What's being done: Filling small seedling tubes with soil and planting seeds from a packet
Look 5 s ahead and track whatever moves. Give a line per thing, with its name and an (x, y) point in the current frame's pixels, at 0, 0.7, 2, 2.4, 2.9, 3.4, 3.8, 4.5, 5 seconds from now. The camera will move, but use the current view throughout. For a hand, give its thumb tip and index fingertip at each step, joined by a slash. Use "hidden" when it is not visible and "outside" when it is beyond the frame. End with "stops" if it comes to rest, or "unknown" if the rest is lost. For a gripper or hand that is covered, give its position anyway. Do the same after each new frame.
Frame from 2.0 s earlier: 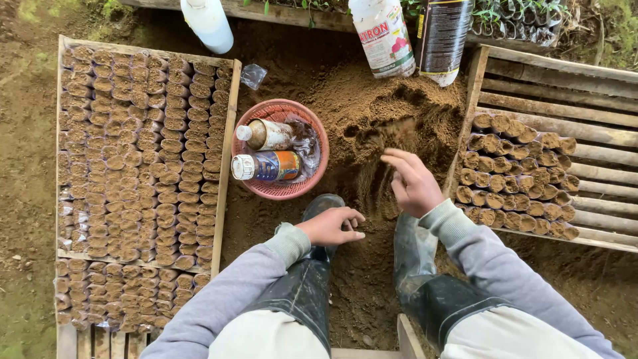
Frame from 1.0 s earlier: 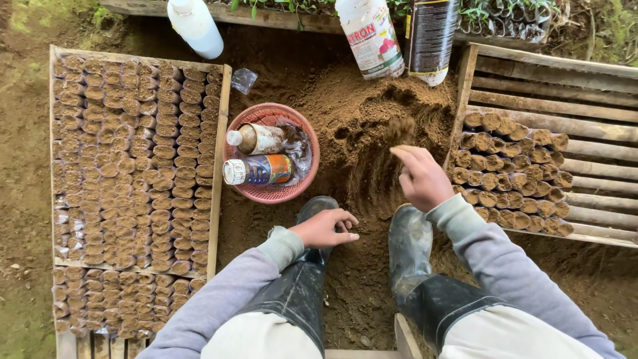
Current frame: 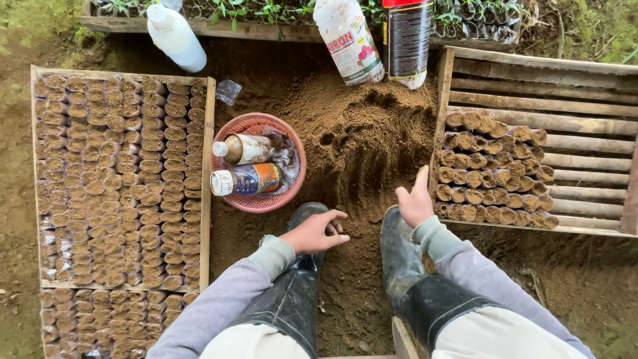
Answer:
right hand: (400, 191)/(427, 165) (399, 158)/(424, 137) (401, 145)/(417, 125) (412, 144)/(436, 123) (417, 112)/(412, 102) (403, 140)/(417, 138) (415, 136)/(419, 126) (401, 160)/(415, 147) (396, 148)/(399, 130)

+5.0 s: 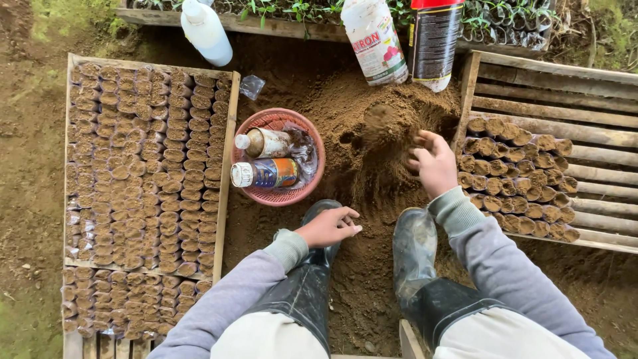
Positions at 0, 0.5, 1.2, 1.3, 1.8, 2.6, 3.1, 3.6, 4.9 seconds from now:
small clear plastic seedling tube: hidden hidden hidden hidden hidden (303, 147) (359, 171) (378, 178) (372, 179)
left hand: (356, 227)/(357, 214) (365, 244)/(364, 224) (329, 200)/(302, 163) (329, 203)/(302, 164) (328, 201)/(300, 157) (310, 159)/(303, 147) (347, 185)/(360, 173) (372, 192)/(379, 174) (361, 185)/(364, 170)
right hand: (415, 150)/(419, 132) (404, 151)/(407, 126) (384, 182)/(383, 169) (383, 183)/(382, 170) (377, 189)/(375, 175) (379, 184)/(382, 162) (390, 175)/(385, 155) (385, 180)/(383, 160) (383, 182)/(383, 163)

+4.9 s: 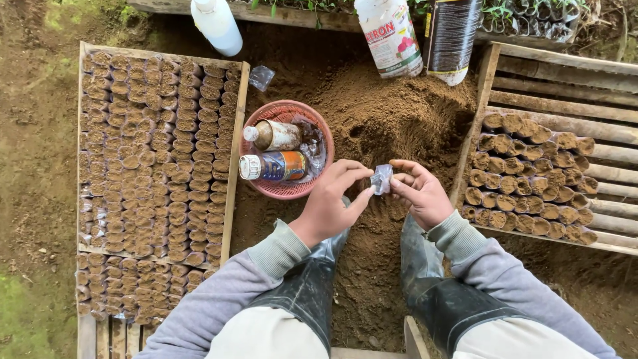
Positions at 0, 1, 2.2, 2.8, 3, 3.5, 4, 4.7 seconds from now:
small clear plastic seedling tube: (381, 179) (382, 178) (373, 166) (380, 167) (385, 165) (383, 164) (380, 161) (386, 165)
left hand: (369, 187)/(373, 172) (378, 207)/(382, 189) (362, 215)/(377, 179) (368, 201)/(383, 176) (379, 190)/(384, 178) (379, 184)/(381, 179) (377, 190)/(381, 178) (376, 208)/(385, 181)
right hand: (393, 182)/(393, 163) (390, 183)/(390, 165) (390, 146)/(386, 127) (402, 161)/(403, 147) (392, 163)/(391, 150) (393, 170)/(387, 155) (409, 184)/(387, 150) (408, 188)/(391, 170)

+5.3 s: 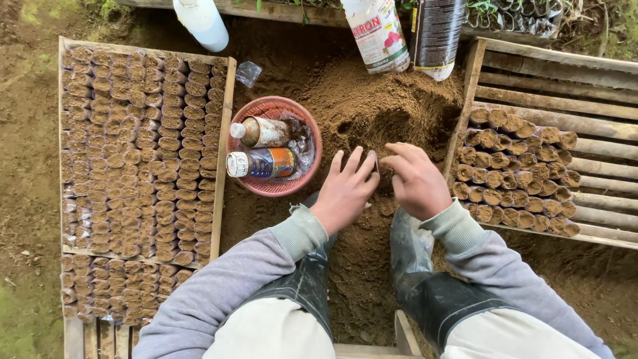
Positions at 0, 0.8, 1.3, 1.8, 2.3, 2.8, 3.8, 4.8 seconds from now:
right hand: (400, 173)/(382, 161) (388, 177)/(385, 165) (388, 178)/(375, 168) (398, 173)/(387, 158) (396, 181)/(393, 174) (386, 170)/(374, 161) (392, 173)/(390, 163) (394, 169)/(375, 155)

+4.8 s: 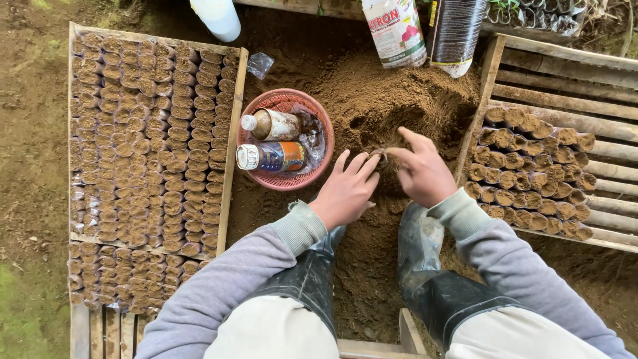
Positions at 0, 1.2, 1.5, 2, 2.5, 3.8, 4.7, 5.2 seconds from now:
left hand: (370, 204)/(376, 174) (371, 208)/(371, 185) (373, 206)/(372, 185) (371, 204)/(371, 182) (373, 204)/(373, 185) (377, 194)/(368, 185) (370, 199)/(362, 191) (370, 205)/(363, 196)
right hand: (405, 166)/(386, 151) (393, 162)/(387, 148) (400, 162)/(384, 153) (417, 165)/(404, 151) (403, 182)/(401, 175) (387, 174)/(376, 150) (378, 174)/(368, 157) (387, 175)/(380, 160)

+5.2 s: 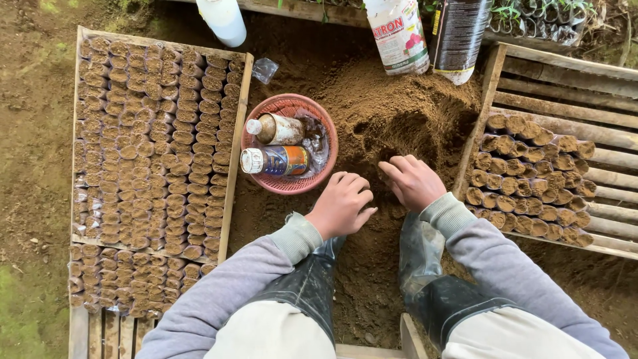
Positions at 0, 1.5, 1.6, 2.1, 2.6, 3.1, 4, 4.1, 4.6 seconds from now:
small clear plastic seedling tube: (385, 164) (389, 185) (385, 182) (385, 180) (386, 178) (400, 183) (427, 179) (433, 181) (516, 181)
left hand: (374, 209)/(367, 200) (398, 195)/(410, 176) (399, 192)/(402, 177) (393, 180)/(403, 171) (398, 185)/(406, 166) (388, 209)/(395, 166) (354, 219)/(354, 202) (357, 217)/(355, 202) (356, 212)/(351, 201)
right hand: (390, 180)/(383, 165) (392, 204)/(394, 174) (384, 214)/(390, 178) (381, 216)/(383, 177) (383, 216)/(391, 169) (389, 191)/(401, 155) (424, 188)/(422, 172) (431, 190)/(429, 175) (509, 188)/(515, 176)

